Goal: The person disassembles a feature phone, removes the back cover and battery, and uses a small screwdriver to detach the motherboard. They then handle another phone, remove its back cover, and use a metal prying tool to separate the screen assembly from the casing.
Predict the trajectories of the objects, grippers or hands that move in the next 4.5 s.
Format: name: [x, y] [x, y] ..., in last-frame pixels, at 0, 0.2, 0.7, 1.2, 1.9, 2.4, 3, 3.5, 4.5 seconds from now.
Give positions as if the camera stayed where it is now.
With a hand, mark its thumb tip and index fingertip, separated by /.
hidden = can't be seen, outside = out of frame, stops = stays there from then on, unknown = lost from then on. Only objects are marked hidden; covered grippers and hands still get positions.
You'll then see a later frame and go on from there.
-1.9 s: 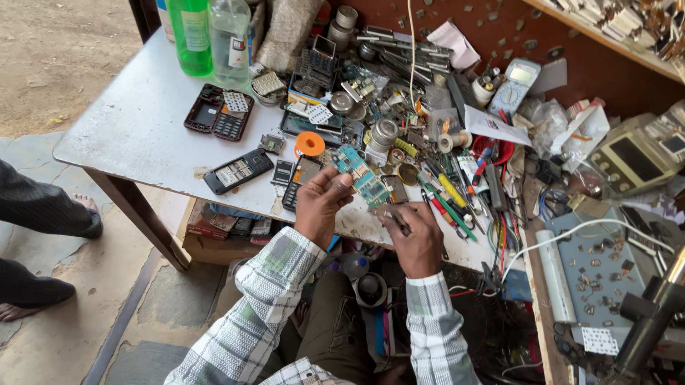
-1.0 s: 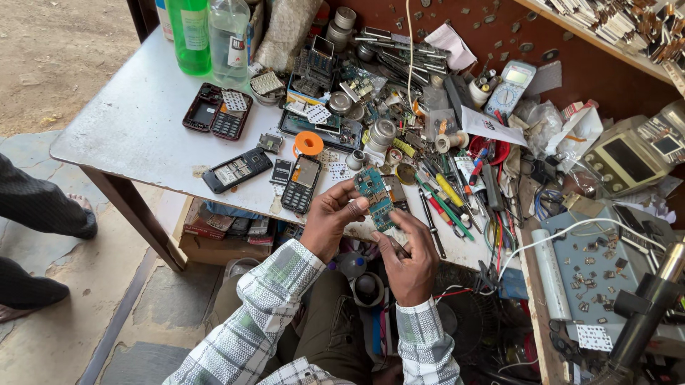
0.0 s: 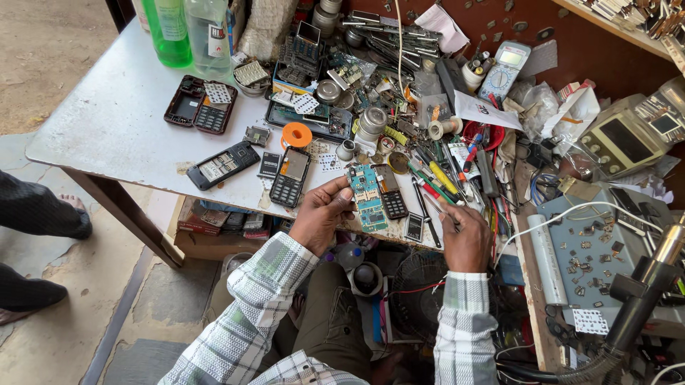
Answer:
teal phone circuit board: [367, 198] [368, 199] [371, 197] [370, 198] [369, 198] [382, 200] [381, 211] [374, 228] hidden
metal tweezers: [441, 211] [453, 226] stops
left hand: [350, 192]/[359, 180] [351, 194]/[360, 180] [352, 194]/[362, 181] [352, 195]/[360, 178] [353, 195]/[360, 177] [358, 198]/[359, 174] [363, 204]/[369, 188] [354, 226]/[366, 214] [340, 303]/[341, 269]
right hand: [443, 213]/[446, 204] [401, 223]/[423, 197] [368, 234]/[394, 206] [370, 234]/[399, 206] [367, 234]/[398, 207] [403, 231]/[390, 213] [402, 239]/[384, 220] [377, 263]/[412, 243] [372, 341]/[380, 333]

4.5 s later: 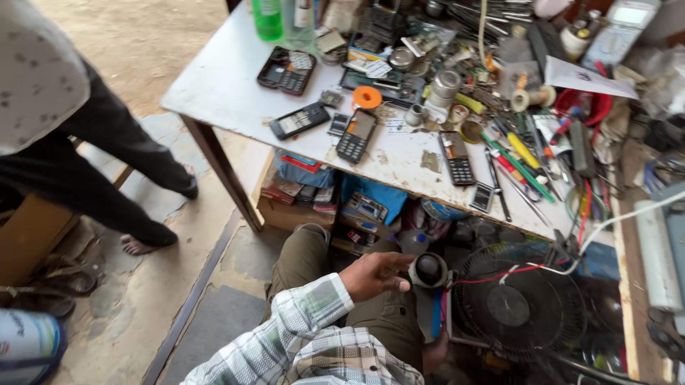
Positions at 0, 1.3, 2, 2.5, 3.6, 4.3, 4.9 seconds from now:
black phone front casing with keypad: [356, 135] [356, 135] [374, 140] [389, 135] [359, 147] [351, 139] [247, 73]
left hand: [405, 288]/[410, 256] [314, 161]/[307, 122] [370, 183]/[358, 133] [367, 150]/[379, 148] [357, 169]/[346, 134] [349, 163]/[338, 133] [263, 82]/[229, 45]
right hand: [436, 339]/[445, 333] [383, 327]/[399, 307] [381, 327]/[402, 311] [374, 323]/[395, 305] [373, 319]/[395, 304] [376, 310]/[398, 294] [382, 322]/[402, 304]

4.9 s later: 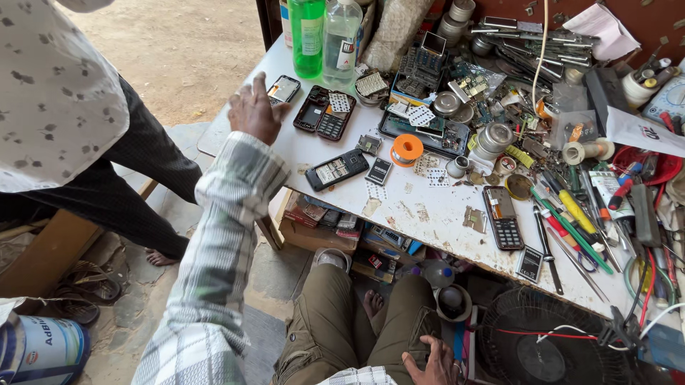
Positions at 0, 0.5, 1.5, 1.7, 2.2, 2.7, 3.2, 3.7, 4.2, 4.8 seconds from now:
metal tweezers: [585, 276] [585, 276] [585, 276] [585, 276] [601, 281] [443, 317] [430, 302] [420, 298] [417, 297] [421, 302]
dark phone back housing with label: [337, 169] [337, 169] [430, 304] [428, 300] [427, 296] [422, 306] [411, 305] [408, 304] [403, 297] [405, 309]
left hand: [294, 103]/[263, 67] [343, 184]/[340, 133] [423, 317]/[406, 262] [425, 310]/[408, 258] [424, 305]/[410, 258] [417, 314]/[411, 267] [412, 310]/[403, 269] [410, 304]/[399, 273] [403, 304]/[398, 276] [412, 327]/[400, 278]
right hand: [398, 347]/[420, 330] [398, 346]/[423, 326] [539, 304]/[581, 264] [555, 301]/[576, 272] [604, 322]/[615, 307] [447, 338]/[439, 308] [434, 314]/[428, 301] [421, 309]/[423, 298] [415, 309]/[418, 297] [420, 311]/[420, 301]

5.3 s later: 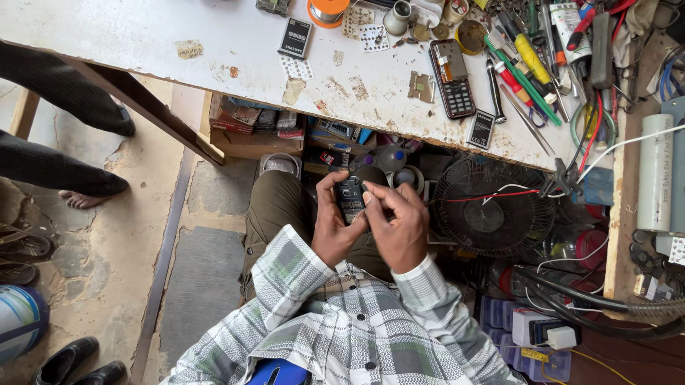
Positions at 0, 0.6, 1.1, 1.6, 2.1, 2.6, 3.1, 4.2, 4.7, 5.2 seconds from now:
metal tweezers: [363, 187] [357, 187] [347, 166] [374, 186] [458, 214] [548, 136] [514, 101] [530, 129] stops
dark phone back housing with label: [351, 200] [343, 201] [341, 197] [357, 208] [409, 228] [402, 202] [386, 187] [167, 115] outside [60, 4]
left hand: [368, 213]/[345, 173] [356, 218]/[342, 177] [358, 209]/[335, 171] [373, 219]/[355, 176] [399, 210]/[408, 201] [383, 193]/[398, 173] [365, 176]/[376, 153] [166, 96]/[157, 72] outside [101, 35]/outside
right hand: [367, 197]/[368, 182] [363, 195]/[363, 182] [354, 195]/[356, 181] [379, 193]/[376, 179] [423, 216]/[422, 208] [537, 148]/[548, 123] [525, 108]/[521, 95] [358, 214]/[365, 200] stops

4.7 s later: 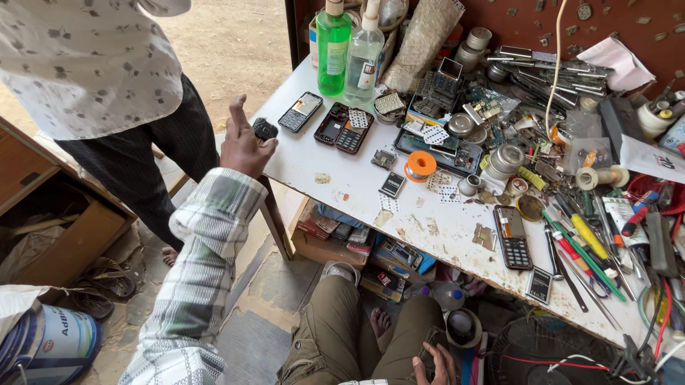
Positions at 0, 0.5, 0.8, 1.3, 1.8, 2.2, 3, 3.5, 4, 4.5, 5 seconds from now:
dark phone back housing with label: [261, 132] [259, 146] stops
left hand: [278, 136]/[242, 92] [269, 163]/[239, 114] [265, 217]/[264, 216] [397, 312]/[414, 293] [391, 312]/[379, 268] [293, 178]/[248, 142] [348, 235]/[356, 207] [353, 328]/[334, 284] [351, 339]/[347, 301] [398, 212]/[386, 190] [390, 196]/[389, 160]
right hand: [412, 338]/[422, 329] [411, 341]/[422, 331] [416, 350]/[424, 334] [405, 352]/[404, 302] [394, 331]/[415, 288] [395, 323]/[420, 298] [402, 327]/[435, 302] [401, 341]/[431, 307] [399, 375]/[411, 337] stops

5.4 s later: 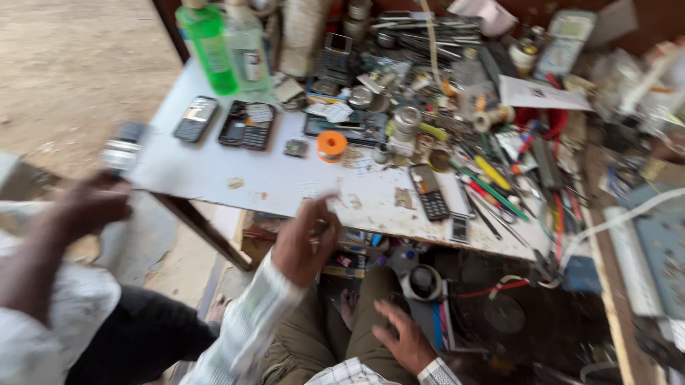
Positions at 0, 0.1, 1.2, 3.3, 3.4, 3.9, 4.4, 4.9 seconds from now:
black phone battery: [319, 226] [368, 281] [395, 279] hidden hidden [285, 143] stops
left hand: [331, 234]/[335, 200] [361, 294]/[366, 252] [398, 287]/[395, 276] [290, 152]/[288, 150] [343, 161]/[334, 158] [478, 212]/[514, 212] [479, 175]/[472, 162] [323, 315]/[319, 287]
right hand: [371, 328]/[374, 297] [375, 319]/[382, 286] [402, 290]/[403, 276] [385, 311]/[382, 298] [388, 313]/[383, 300] [388, 346]/[396, 312] [410, 248]/[421, 222] [420, 198]/[458, 163]

